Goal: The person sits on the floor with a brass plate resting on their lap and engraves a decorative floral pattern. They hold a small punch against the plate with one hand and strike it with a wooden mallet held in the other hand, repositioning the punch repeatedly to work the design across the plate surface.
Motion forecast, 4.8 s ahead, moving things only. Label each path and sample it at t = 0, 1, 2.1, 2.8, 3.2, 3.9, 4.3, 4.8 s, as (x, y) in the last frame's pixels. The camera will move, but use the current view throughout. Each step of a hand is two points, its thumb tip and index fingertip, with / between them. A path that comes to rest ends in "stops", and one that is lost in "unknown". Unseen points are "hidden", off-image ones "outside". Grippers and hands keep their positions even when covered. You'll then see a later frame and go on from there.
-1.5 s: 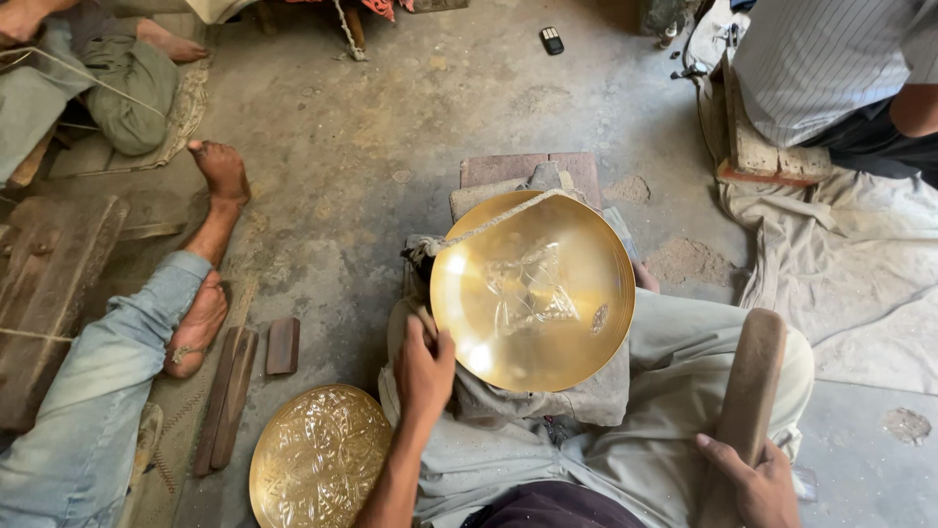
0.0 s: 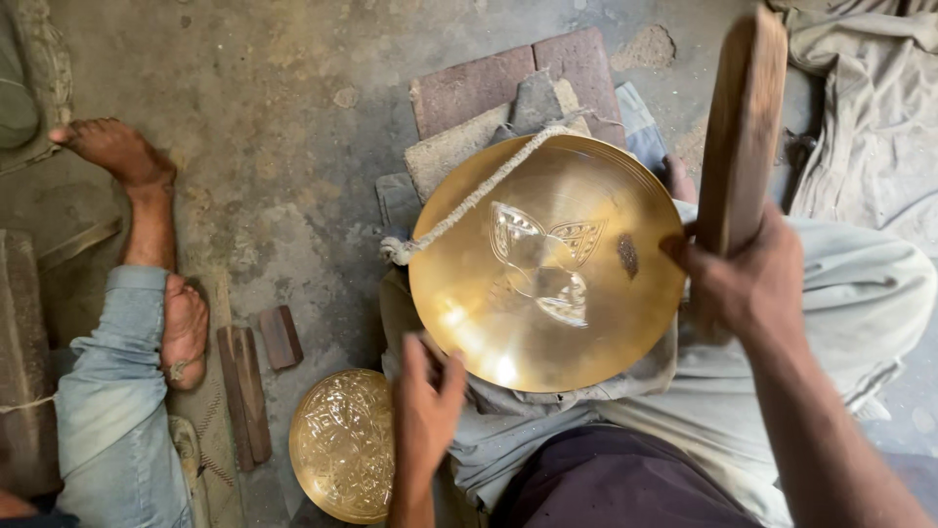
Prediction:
large brass plate with four-petal engraving: (547, 264) (565, 242) stops
small metal punch: (434, 351) (574, 229) (582, 243) (607, 256) (618, 271) (614, 282) (594, 231) (626, 243)
wooden mallet stick: (736, 169) (797, 222) (797, 180) (833, 265) (856, 319) (733, 337) (804, 340) (854, 341)
left hand: (460, 351)/(445, 356) (593, 248)/(578, 213) (596, 260)/(586, 232) (600, 275)/(610, 245) (597, 285)/(630, 251) (588, 287)/(625, 271) (602, 258)/(609, 223) (602, 256)/(641, 218)
right hand: (667, 244)/(703, 227) (816, 259)/(840, 238) (792, 222)/(801, 165) (821, 332)/(812, 299) (765, 349)/(775, 349) (759, 365)/(774, 334) (760, 371)/(808, 339) (782, 356)/(821, 329)

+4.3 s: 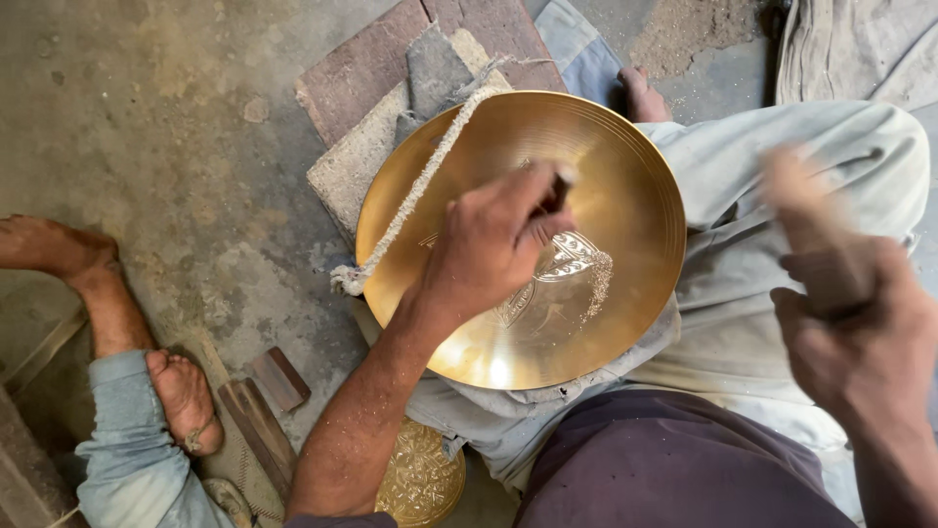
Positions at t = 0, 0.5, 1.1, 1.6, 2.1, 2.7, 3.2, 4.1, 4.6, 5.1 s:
small metal punch: (555, 194) (597, 195) (591, 194) (585, 197) (573, 199) (547, 207) (524, 226) (588, 190) (556, 210) (539, 285)
wooden mallet stick: (824, 246) (881, 229) (826, 146) (842, 126) (720, 152) (819, 87) (695, 111) (878, 93) (706, 112) (545, 193)
left hand: (574, 221)/(570, 181) (574, 216)/(606, 163) (576, 216)/(595, 168) (572, 215)/(588, 173) (573, 226)/(571, 176) (547, 227)/(544, 184) (555, 237)/(525, 209) (592, 213)/(588, 163) (571, 217)/(551, 187) (550, 243)/(536, 255)
right hand: (781, 292)/(828, 245) (802, 266)/(841, 224) (791, 221)/(792, 170) (805, 209)/(802, 144) (780, 167)/(778, 103) (784, 159)/(771, 105) (796, 136)/(758, 81) (815, 152)/(854, 42) (805, 73)/(749, 38) (669, 127)/(582, 98)

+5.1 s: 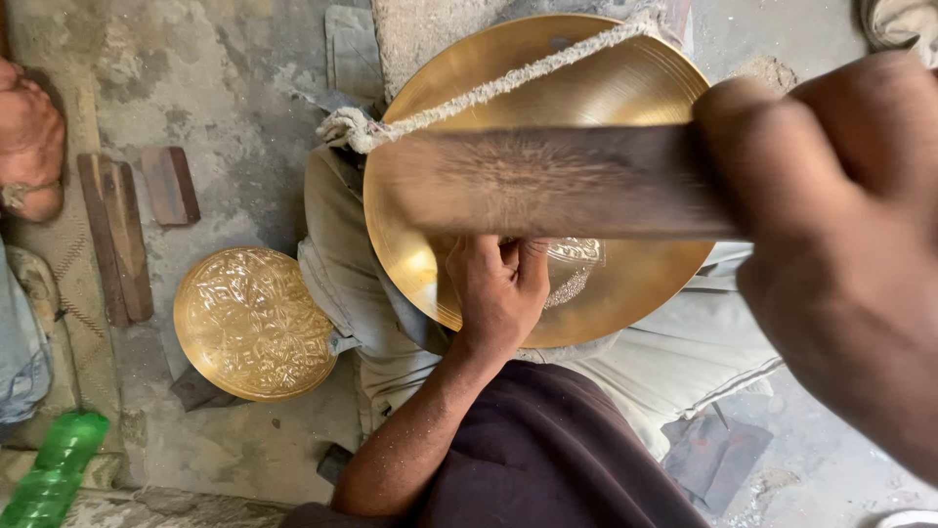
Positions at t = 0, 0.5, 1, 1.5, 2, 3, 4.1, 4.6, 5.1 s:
small metal punch: (510, 254) (544, 239) (581, 222) (622, 204) (616, 163) (535, 189) (615, 222) (636, 239) (638, 243)
wooden mallet stick: (601, 182) (595, 234) (668, 171) (836, 224) (829, 268) (834, 203) (736, 265) (808, 332) (736, 279)
left hand: (543, 222)/(524, 225) (546, 249)/(537, 240) (556, 216)/(546, 203) (598, 215)/(621, 189) (609, 198)/(638, 145) (567, 208)/(541, 183) (595, 237)/(643, 206) (604, 234)/(649, 222) (603, 236)/(655, 221)
right hand: (753, 193)/(708, 114) (710, 232)/(669, 123) (832, 193)/(780, 99) (808, 276)/(844, 224) (745, 321)/(800, 304) (809, 296)/(845, 257) (773, 301)/(786, 289) (737, 322)/(792, 304) (753, 321)/(806, 295)

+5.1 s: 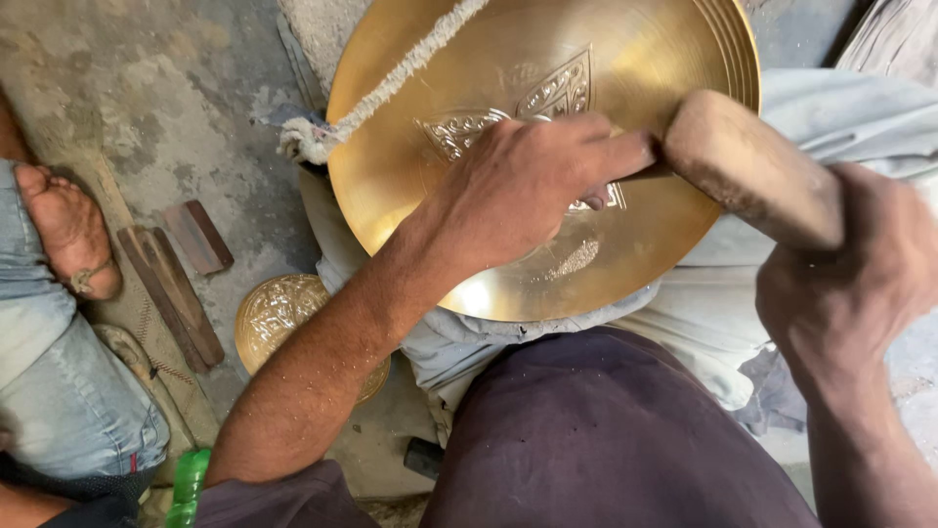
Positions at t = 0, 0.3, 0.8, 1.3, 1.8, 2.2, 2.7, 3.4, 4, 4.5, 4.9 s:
small metal punch: (645, 172) (628, 165) (504, 124) (539, 133) (547, 129) (548, 124) (549, 121) (526, 129) (552, 135) (556, 131) (563, 133)
wooden mallet stick: (769, 179) (852, 215) (828, 179) (868, 84) (730, 39) outside outside (757, 38) outside (751, 54) outside
left hand: (607, 174)/(657, 143) (591, 179)/(633, 145) (540, 151)/(520, 108) (568, 148)/(543, 121) (573, 138)/(546, 125) (575, 139)/(550, 124) (573, 139)/(547, 129) (565, 145)/(538, 135) (573, 156)/(552, 117) (578, 152)/(556, 125) (579, 157)/(564, 109)
right hand: (799, 220)/(855, 176) (780, 228)/(823, 188) (788, 248)/(839, 202) (825, 181)/(890, 116) (881, 32)/outside (883, 7)/outside outside outside (914, 76)/(849, 0) (869, 63)/outside (847, 55)/outside

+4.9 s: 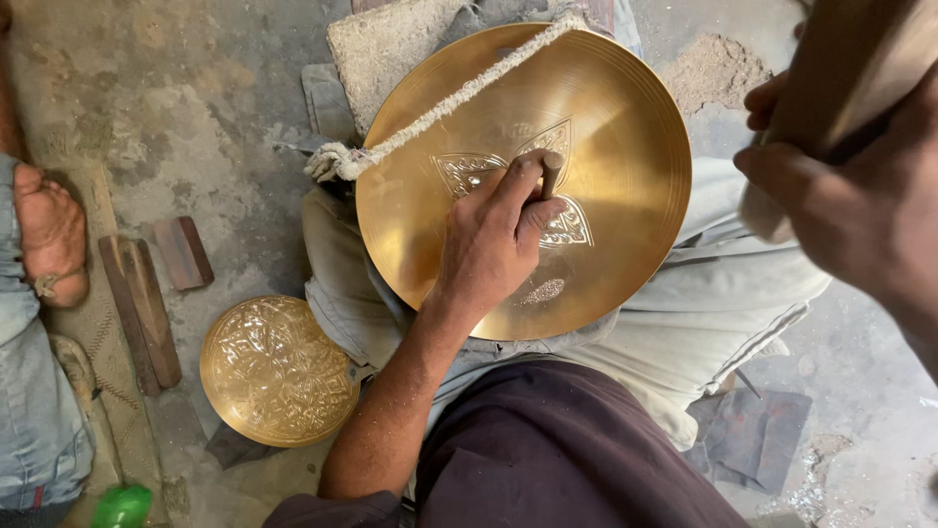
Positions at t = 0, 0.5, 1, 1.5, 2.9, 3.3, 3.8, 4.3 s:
small metal punch: (548, 177) (554, 178) (558, 183) (562, 184) (578, 197) (523, 166) (601, 154) (601, 146)
wooden mallet stick: (843, 88) (834, 75) (735, 136) (861, 88) (799, 144) (775, 205) (899, 117) (788, 121)
left hand: (561, 200)/(551, 158) (564, 202)/(555, 163) (563, 206)/(566, 162) (563, 206)/(567, 162) (565, 216)/(584, 176) (547, 189)/(533, 147) (593, 184)/(610, 130) (594, 177)/(599, 131)
right hand: (772, 132)/(784, 85) (783, 149)/(771, 93) (828, 146)/(823, 81) (792, 182)/(787, 139) (821, 220)/(812, 180) (808, 226)/(820, 198) (815, 212)/(884, 148) (830, 119)/(813, 85)

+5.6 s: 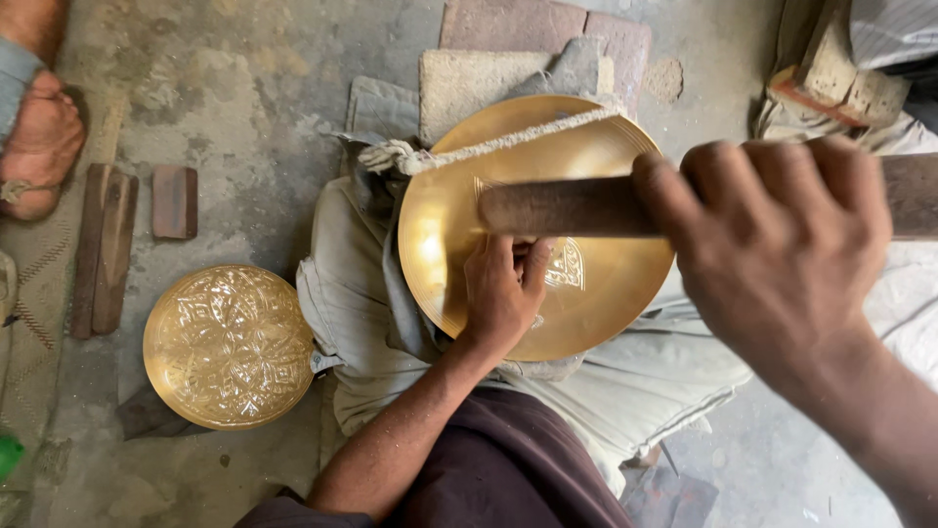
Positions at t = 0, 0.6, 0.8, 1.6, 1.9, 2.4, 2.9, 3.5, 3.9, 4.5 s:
small metal punch: (520, 257) (590, 212) (564, 207) (553, 225) (555, 211) (560, 214) (554, 217) (555, 222) (562, 218) (568, 218)
wooden mallet stick: (645, 205) (726, 245) (762, 219) (672, 199) (694, 187) (799, 186) (685, 196) (691, 200) (810, 187) (821, 195)
left hand: (551, 240)/(533, 240) (580, 228)/(582, 204) (569, 231)/(574, 187) (569, 235)/(554, 210) (567, 233)/(554, 201) (568, 237)/(562, 200) (568, 235)/(555, 203) (569, 239)/(557, 205) (571, 241)/(562, 204) (573, 245)/(565, 206)
right hand: (687, 181)/(668, 160) (791, 283)/(778, 241) (812, 272)/(806, 244) (767, 210)/(751, 155) (783, 213)/(748, 164) (778, 235)/(768, 198) (780, 222)/(771, 181) (794, 235)/(789, 198) (801, 239)/(795, 205) (797, 242)/(790, 211)

